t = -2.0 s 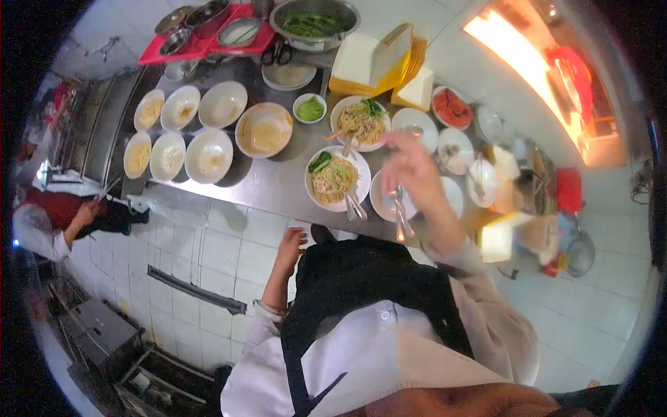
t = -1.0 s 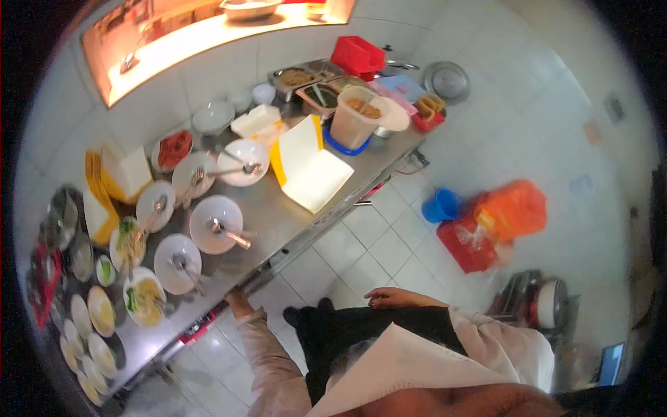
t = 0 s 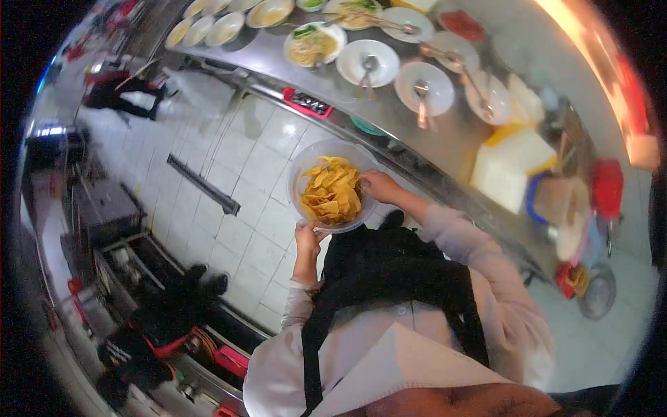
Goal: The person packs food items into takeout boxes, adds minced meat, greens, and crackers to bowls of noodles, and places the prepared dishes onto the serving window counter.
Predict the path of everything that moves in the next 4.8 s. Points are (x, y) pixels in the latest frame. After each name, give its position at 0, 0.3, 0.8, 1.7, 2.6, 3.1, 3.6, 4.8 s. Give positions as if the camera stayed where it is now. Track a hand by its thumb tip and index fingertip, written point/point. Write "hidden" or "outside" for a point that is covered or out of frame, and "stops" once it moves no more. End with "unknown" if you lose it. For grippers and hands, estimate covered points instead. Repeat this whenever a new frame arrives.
clear plastic tub of crackers: (333, 188) (298, 210) (235, 148) (234, 117) (288, 156) (329, 154) (345, 146) hidden
white bowl of noodles with greens: (354, 10) (354, 10) (354, 10) (354, 10) (354, 10) (354, 10) (354, 10) (354, 33)
large fried yellow cracker: hidden hidden (283, 65) (305, 49) stops
large fried yellow cracker: hidden hidden hidden (227, 83) (344, 18) (344, 18) (344, 18) (353, 33)
left hand: (315, 218)/(311, 215) (287, 248)/(283, 246) (224, 190)/(221, 190) (225, 160)/(222, 162) (262, 185)/(261, 186) (305, 171)/(306, 166) (321, 151)/(322, 145) (294, 59)/(292, 55)
right hand: (364, 188)/(359, 178) (315, 211)/(309, 202) (285, 55)/(295, 47) (240, 73)/(234, 66) outside (369, 113)/(367, 100) (405, 139)/(404, 133) (375, 22)/(370, 18)

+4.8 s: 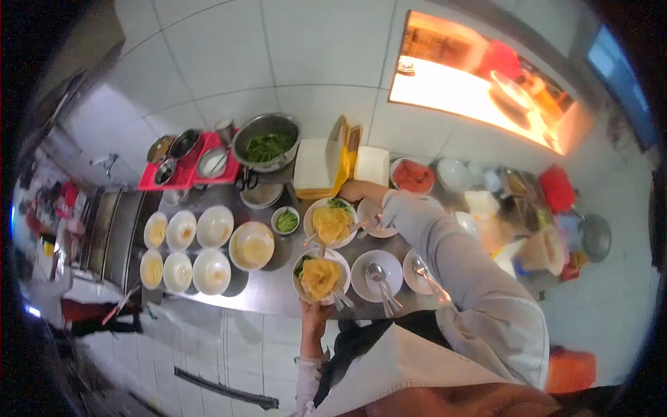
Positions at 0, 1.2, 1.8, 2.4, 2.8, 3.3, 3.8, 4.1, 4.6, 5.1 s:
white bowl of noodles with greens: (321, 276) (264, 307) (462, 127) (461, 94) stops
white bowl of noodles with greens: (331, 222) (350, 202) (502, 115) (497, 106) stops
large fried yellow cracker: (319, 276) (260, 309) (464, 127) (464, 93) stops
large fried yellow cracker: (330, 223) (350, 202) (501, 112) (495, 103) stops
small white soup bowl: (492, 181) (492, 181) (492, 181) (492, 181) (492, 181) (495, 181) (498, 180) (534, 195) (549, 184) (541, 132)
metal garnish spoon: hidden hidden hidden (542, 208) (544, 209) (547, 209) (551, 204) (567, 191) hidden hidden
left hand: (322, 295)/(310, 285) (256, 337)/(260, 329) (457, 141)/(455, 136) (462, 92)/(462, 94) (505, 166)/(498, 152) (498, 191)/(497, 170) (502, 190)/(501, 167) (537, 204)/(537, 169) (553, 193)/(552, 158) (550, 147)/(545, 130)
right hand: (346, 205)/(338, 201) (389, 190)/(373, 185) (515, 121)/(509, 118) (521, 131)/(517, 130) (530, 209)/(528, 210) (541, 209)/(540, 206) (543, 210)/(542, 213) (554, 196)/(552, 197) (563, 204)/(561, 208) (534, 219)/(533, 218)

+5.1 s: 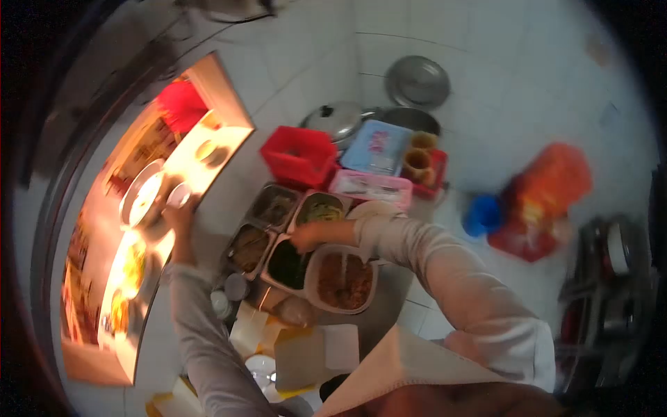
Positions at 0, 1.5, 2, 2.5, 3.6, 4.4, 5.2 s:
orange plastic jug: (423, 143) hidden hidden hidden (298, 98) (194, 181) (194, 173)

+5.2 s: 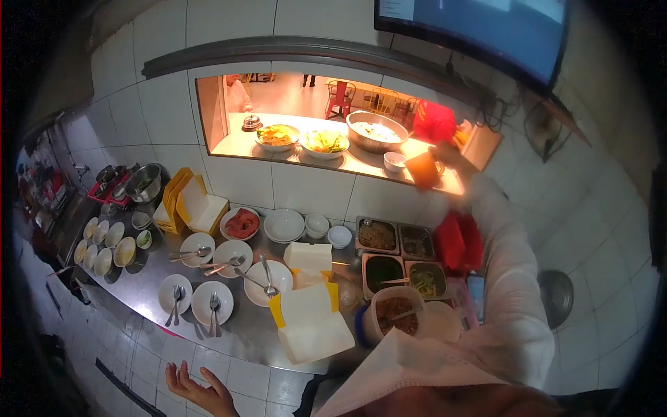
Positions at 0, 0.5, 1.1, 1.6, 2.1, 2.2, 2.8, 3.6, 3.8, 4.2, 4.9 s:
orange plastic jug: (423, 170) (423, 168) (422, 167) (458, 176) (459, 181) (460, 181) (443, 165) (421, 169) (424, 171) (450, 168) (535, 328)
left hand: (197, 369)/(180, 362) (199, 365)/(184, 357) (199, 356)/(184, 347) (206, 340)/(191, 332) (207, 334)/(192, 325) (208, 333)/(193, 324) (208, 333)/(193, 324) (202, 372)/(185, 367) (204, 394)/(188, 390) (207, 382)/(189, 376) (430, 322)/(433, 310)
right hand: (427, 145)/(432, 155) (425, 144)/(432, 153) (436, 146)/(435, 154) (467, 155)/(470, 164) (465, 158)/(471, 163) (464, 156)/(469, 163) (457, 147)/(459, 157) (380, 136)/(385, 142) (401, 141)/(405, 147) (471, 166)/(469, 170) (546, 335)/(542, 338)

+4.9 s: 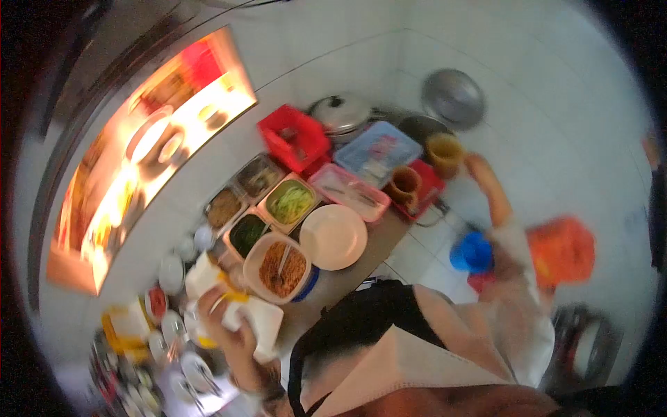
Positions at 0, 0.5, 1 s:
orange plastic jug: (445, 154) (422, 165) hidden
left hand: (241, 306)/(229, 298) (465, 243)/(443, 215) (328, 351)/(311, 337)
right hand: (464, 153)/(463, 159) (442, 172)/(436, 174) (399, 189)/(401, 178)

